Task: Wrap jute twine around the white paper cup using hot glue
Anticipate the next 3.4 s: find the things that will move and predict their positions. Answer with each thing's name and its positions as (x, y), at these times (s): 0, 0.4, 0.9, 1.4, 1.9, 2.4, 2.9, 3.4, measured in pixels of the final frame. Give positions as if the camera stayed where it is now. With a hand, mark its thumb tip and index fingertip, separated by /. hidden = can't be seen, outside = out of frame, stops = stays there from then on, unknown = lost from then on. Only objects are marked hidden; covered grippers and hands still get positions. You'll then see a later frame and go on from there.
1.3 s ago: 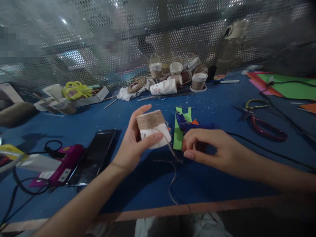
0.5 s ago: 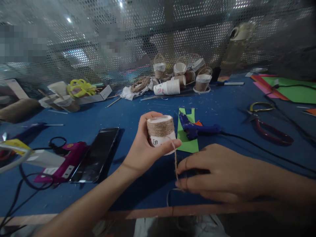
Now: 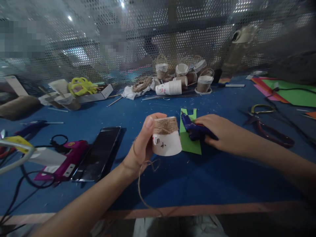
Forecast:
twine-wrapped white paper cup: (166, 136) (173, 145) (175, 150) (167, 139) (163, 136) (162, 135) (163, 133) (160, 132)
blue hot glue gun: (196, 129) (198, 128) (200, 123) (232, 125) (233, 147) (234, 151) (236, 156) (235, 152)
left hand: (154, 114)/(166, 119) (158, 118)/(179, 129) (170, 122)/(186, 135) (160, 118)/(170, 120) (153, 112)/(165, 115) (157, 114)/(163, 114) (160, 119)/(161, 112) (160, 119)/(158, 110)
right hand: (204, 136)/(194, 126) (201, 134)/(197, 125) (203, 130)/(199, 120) (206, 135)/(214, 134) (217, 139)/(218, 139) (218, 142)/(220, 145) (213, 136)/(221, 147) (217, 140)/(221, 145)

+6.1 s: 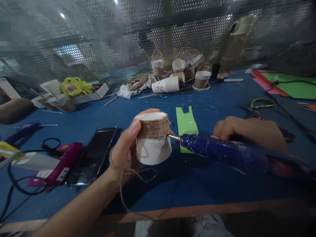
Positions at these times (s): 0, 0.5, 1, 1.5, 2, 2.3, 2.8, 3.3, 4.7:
twine-wrapped white paper cup: (153, 138) (158, 138) (152, 139) (155, 133) (163, 132) (168, 133) (174, 133) (169, 136) (173, 142)
blue hot glue gun: hidden hidden (240, 157) (199, 126) (194, 132) (190, 123) stops
jute twine strand: (122, 176) (125, 178) (122, 175) (126, 170) (137, 176) (153, 185) (190, 165) (207, 166) (200, 168)
left hand: (133, 116)/(157, 113) (147, 120)/(162, 114) (137, 113)/(161, 113) (147, 108)/(157, 110) (179, 153)/(162, 115) (182, 153)/(164, 116) (179, 148)/(176, 117) (179, 152)/(166, 118) (187, 164)/(171, 125)

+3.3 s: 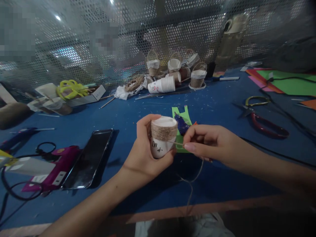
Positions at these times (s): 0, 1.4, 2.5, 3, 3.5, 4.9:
twine-wrapped white paper cup: (163, 136) (167, 143) (168, 147) (168, 146) stops
jute twine strand: (200, 166) (194, 168) (190, 174) (191, 174) stops
left hand: (174, 153)/(160, 119) (181, 164)/(165, 126) (176, 169)/(169, 125) (176, 154)/(171, 121) (174, 149)/(168, 117) (179, 161)/(171, 123)
right hand: (182, 153)/(186, 151) (182, 145)/(192, 146) (181, 147)/(191, 148) (182, 144)/(191, 149) (183, 145)/(193, 150) (182, 151)/(191, 152)

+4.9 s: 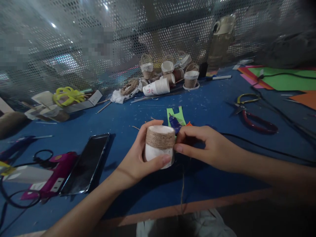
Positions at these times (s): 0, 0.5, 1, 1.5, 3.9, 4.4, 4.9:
twine-wrapped white paper cup: (160, 145) (154, 138) (128, 129) (140, 140) (141, 135) (139, 133) (138, 132)
blue hot glue gun: (176, 124) (176, 124) (182, 132) (184, 132) (214, 150) (216, 149) (217, 151)
jute twine strand: (183, 171) (173, 173) (151, 172) (170, 171) (141, 168) stops
left hand: (170, 161)/(163, 125) (167, 145)/(156, 126) (130, 135)/(124, 113) (159, 161)/(134, 128) (131, 124)/(137, 114) (135, 129)/(131, 113) (135, 131)/(130, 113)
right hand: (173, 151)/(182, 152) (174, 167)/(169, 161) (194, 134)/(178, 127) (188, 139)/(184, 129) (201, 143)/(202, 146) (200, 143)/(203, 145) (201, 143)/(204, 147)

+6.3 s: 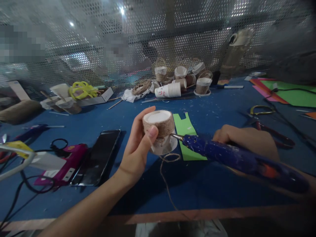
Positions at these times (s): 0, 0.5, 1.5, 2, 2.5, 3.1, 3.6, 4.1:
blue hot glue gun: (237, 159) (235, 165) (237, 155) (239, 163) (240, 156) (239, 156) (238, 163) (237, 153)
jute twine strand: (163, 162) (166, 167) (162, 169) (161, 170) (160, 170) (157, 172) (157, 172) (153, 176)

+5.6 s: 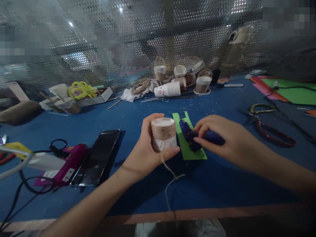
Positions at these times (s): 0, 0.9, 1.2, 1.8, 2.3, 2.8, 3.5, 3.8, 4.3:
twine-wrapped white paper cup: (164, 134) (167, 137) (168, 140) (172, 148) (174, 150) (175, 153) (176, 156) (176, 153) (177, 148)
jute twine strand: (174, 178) (213, 165) (214, 164) (218, 167) (217, 169) (217, 171) (215, 173) (214, 173) (212, 173)
left hand: (183, 151)/(164, 119) (182, 149)/(168, 124) (184, 155)/(169, 128) (187, 162)/(174, 132) (186, 166)/(177, 133) (186, 173)/(179, 134) (190, 175)/(184, 138) (187, 176)/(183, 129) (188, 158)/(175, 121)
right hand: (196, 140)/(200, 139) (194, 157)/(198, 176) (193, 153)/(199, 171) (191, 150)/(199, 167) (189, 153)/(202, 168) (190, 157)/(204, 171) (189, 161)/(195, 173) (189, 159)/(194, 170) (189, 152)/(200, 165)

